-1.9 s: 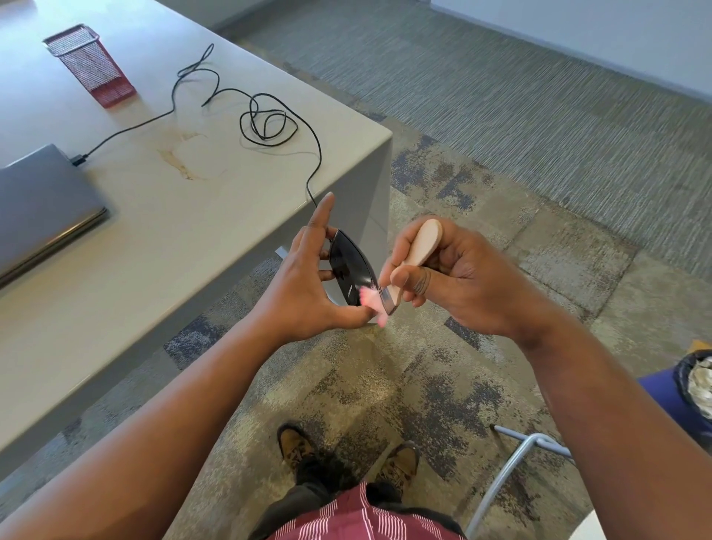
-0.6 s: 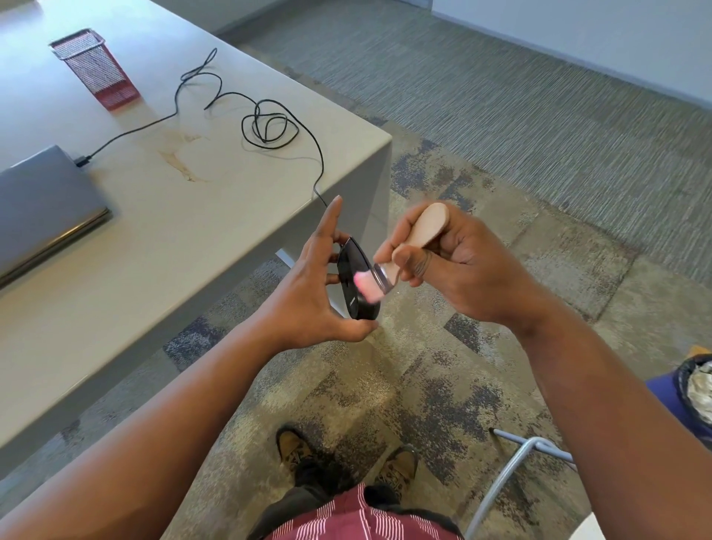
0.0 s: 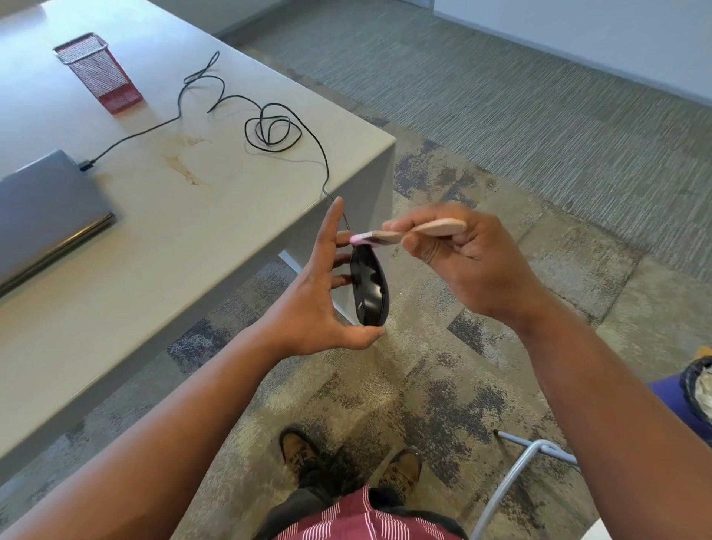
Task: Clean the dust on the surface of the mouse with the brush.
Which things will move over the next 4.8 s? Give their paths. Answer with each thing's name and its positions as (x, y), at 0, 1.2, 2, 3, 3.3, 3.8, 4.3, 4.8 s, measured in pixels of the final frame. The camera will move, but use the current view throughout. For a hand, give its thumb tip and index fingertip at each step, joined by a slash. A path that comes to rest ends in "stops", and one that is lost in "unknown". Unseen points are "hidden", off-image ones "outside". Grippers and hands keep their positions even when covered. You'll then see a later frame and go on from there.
black wired computer mouse: (369, 286) (364, 289) (367, 290) (365, 287) (365, 286) (363, 283) (361, 285) (359, 276)
wooden brush with pink bristles: (407, 233) (425, 231) (436, 224) (401, 292) (404, 290) (404, 286) (420, 209) (391, 273)
left hand: (375, 331)/(339, 203) (374, 336)/(349, 216) (375, 339)/(356, 225) (377, 339)/(356, 243) (375, 338)/(357, 244) (373, 336)/(362, 241) (367, 331)/(323, 199) (368, 332)/(316, 193)
right hand: (406, 236)/(396, 228) (419, 231)/(414, 229) (428, 221)/(420, 219) (389, 276)/(385, 290) (395, 266)/(386, 275) (397, 264)/(388, 272) (406, 214)/(404, 201) (396, 284)/(386, 282)

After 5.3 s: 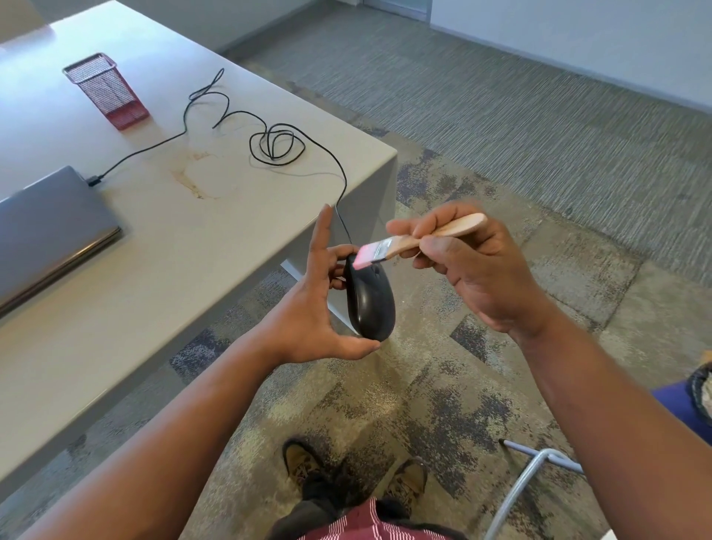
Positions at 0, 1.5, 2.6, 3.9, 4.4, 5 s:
black wired computer mouse: (370, 298) (358, 286) (366, 296) stops
wooden brush with pink bristles: (418, 238) (446, 256) (433, 230) (425, 236) (398, 233) (415, 219)
left hand: (376, 340)/(325, 207) (363, 338)/(331, 216) (369, 351)/(353, 227) (363, 352)/(338, 221) (364, 348)/(331, 217) (366, 349)/(331, 217)
right hand: (422, 250)/(418, 243) (455, 247)/(458, 236) (443, 216)/(443, 212) (439, 224)/(441, 222) (406, 232)/(405, 224) (413, 226)/(415, 216)

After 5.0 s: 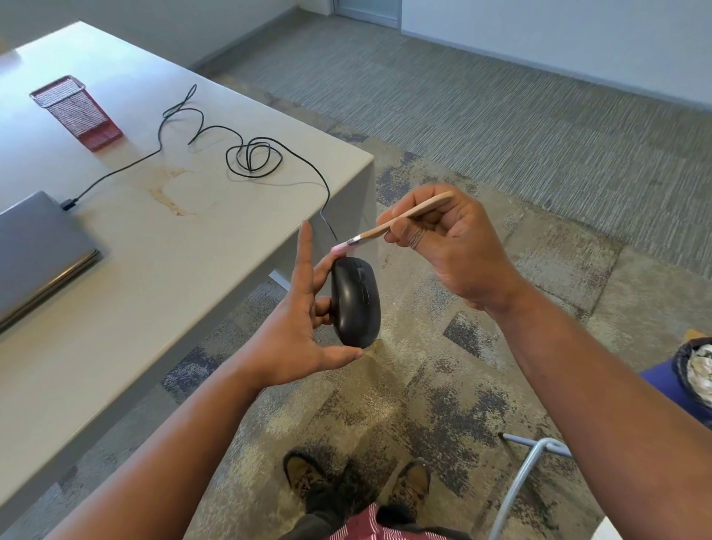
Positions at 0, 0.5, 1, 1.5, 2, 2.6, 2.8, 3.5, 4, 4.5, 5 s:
black wired computer mouse: (355, 302) (350, 299) (349, 294) (348, 294) (351, 294) (345, 295) (343, 294) (336, 285) (339, 287) (349, 299) (343, 302)
wooden brush with pink bristles: (392, 223) (413, 220) (417, 241) (417, 237) (406, 240) (420, 236) (414, 262) (403, 277) (424, 275) (409, 231) (383, 263)
left hand: (355, 355)/(310, 226) (353, 353)/(306, 226) (355, 349)/(305, 222) (353, 348)/(310, 222) (355, 348)/(303, 221) (349, 347)/(299, 223) (348, 346)/(297, 222) (348, 340)/(286, 216) (346, 341)/(286, 214) (354, 348)/(306, 222) (350, 352)/(302, 225)
right hand: (391, 230)/(392, 219) (418, 216)/(418, 212) (424, 234)/(424, 231) (423, 232)/(422, 228) (414, 240)/(418, 235) (425, 244)/(435, 236) (427, 265)/(432, 255) (421, 272)/(428, 252) (436, 269)/(439, 253) (417, 230)/(423, 214) (389, 263)/(385, 248)

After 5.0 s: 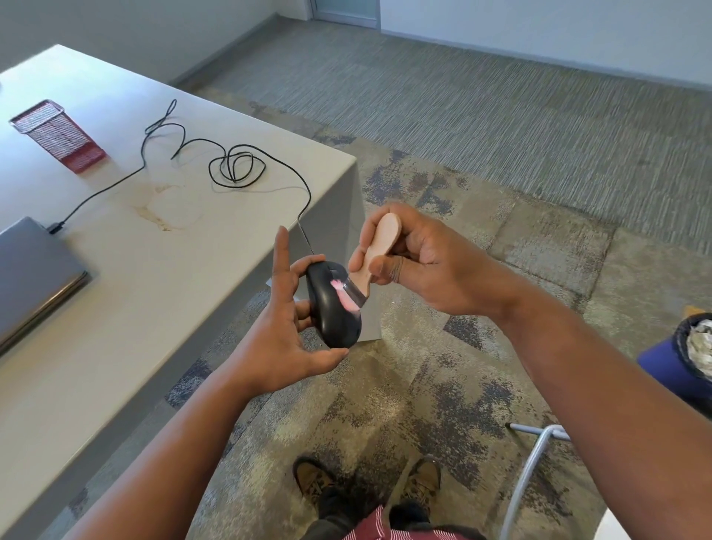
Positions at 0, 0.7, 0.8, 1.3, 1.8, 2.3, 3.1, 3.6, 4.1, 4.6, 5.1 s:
black wired computer mouse: (332, 305) (333, 299) (333, 299) (337, 294) (331, 291) (339, 299) (341, 296) (344, 298) (346, 297) (340, 298) (339, 295)
wooden brush with pink bristles: (367, 264) (380, 248) (380, 254) (392, 222) (383, 273) (371, 247) (384, 257) (381, 244) (383, 225) (392, 218) (405, 237)
left hand: (343, 355)/(285, 232) (343, 348)/(280, 228) (342, 348)/(282, 228) (345, 345)/(289, 225) (341, 345)/(288, 225) (349, 348)/(296, 224) (353, 345)/(306, 223) (352, 346)/(310, 225) (353, 348)/(310, 225) (348, 349)/(301, 227) (347, 347)/(295, 225)
right hand: (373, 263)/(368, 249) (386, 241)/(388, 225) (388, 248)/(387, 231) (395, 224)/(400, 205) (390, 255)/(385, 237) (375, 246)/(374, 227) (387, 251)/(383, 233) (383, 245)/(381, 229) (388, 226)/(388, 208) (399, 221)/(392, 209) (403, 245)/(398, 239)

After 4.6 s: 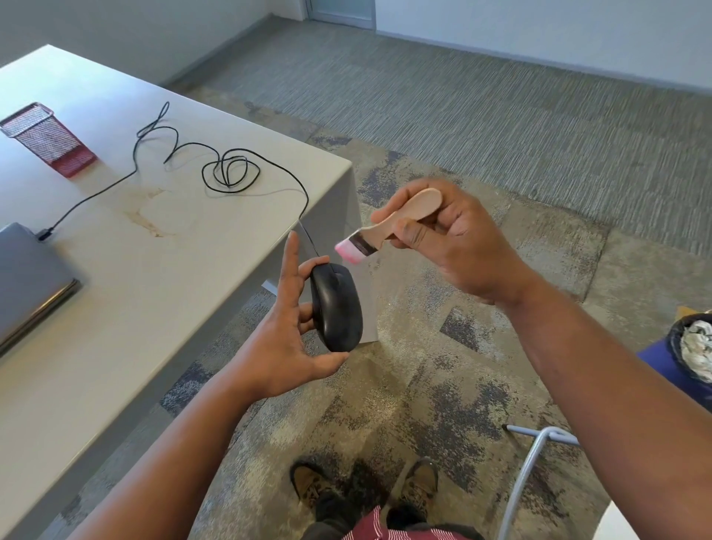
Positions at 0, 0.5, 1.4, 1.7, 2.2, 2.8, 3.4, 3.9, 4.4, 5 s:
wooden brush with pink bristles: (388, 226) (402, 247) (408, 240) (406, 240) (387, 236) (377, 236) (374, 238) (369, 239) (369, 243) (405, 229)
left hand: (344, 358)/(296, 236) (343, 356)/(289, 233) (350, 358)/(306, 233) (351, 357)/(307, 232) (348, 353)/(298, 233) (349, 354)/(307, 232) (352, 355)/(310, 230) (352, 357)/(313, 230) (351, 357)/(315, 231) (348, 358)/(301, 236)
right hand: (395, 230)/(388, 217) (400, 255)/(394, 248) (412, 233)/(424, 222) (411, 230)/(423, 220) (398, 229)/(410, 218) (376, 227)/(387, 212) (367, 233)/(374, 220) (364, 233)/(373, 223) (370, 234)/(377, 220) (412, 221)/(421, 207)

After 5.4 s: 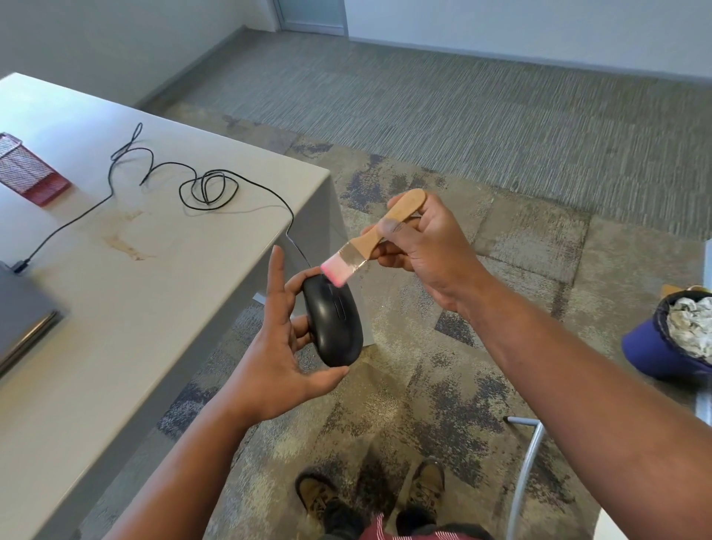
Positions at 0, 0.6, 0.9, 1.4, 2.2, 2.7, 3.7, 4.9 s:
black wired computer mouse: (333, 320) (333, 320) (338, 319) (338, 318) (339, 315) (340, 315) (344, 312) (321, 299)
wooden brush with pink bristles: (374, 236) (378, 250) (373, 245) (381, 248) (357, 233) (357, 235) (347, 242) (389, 266)
left hand: (340, 373)/(283, 252) (341, 375)/(286, 251) (344, 374)/(290, 251) (344, 373)/(291, 251) (345, 367)/(282, 244) (347, 366)/(282, 243) (354, 364)/(278, 238) (339, 352)/(255, 237)
right hand: (385, 229)/(393, 213) (386, 233)/(390, 215) (385, 233)/(390, 217) (393, 233)/(400, 219) (364, 235)/(363, 223) (365, 235)/(363, 222) (356, 240)/(353, 231) (395, 250)/(398, 234)

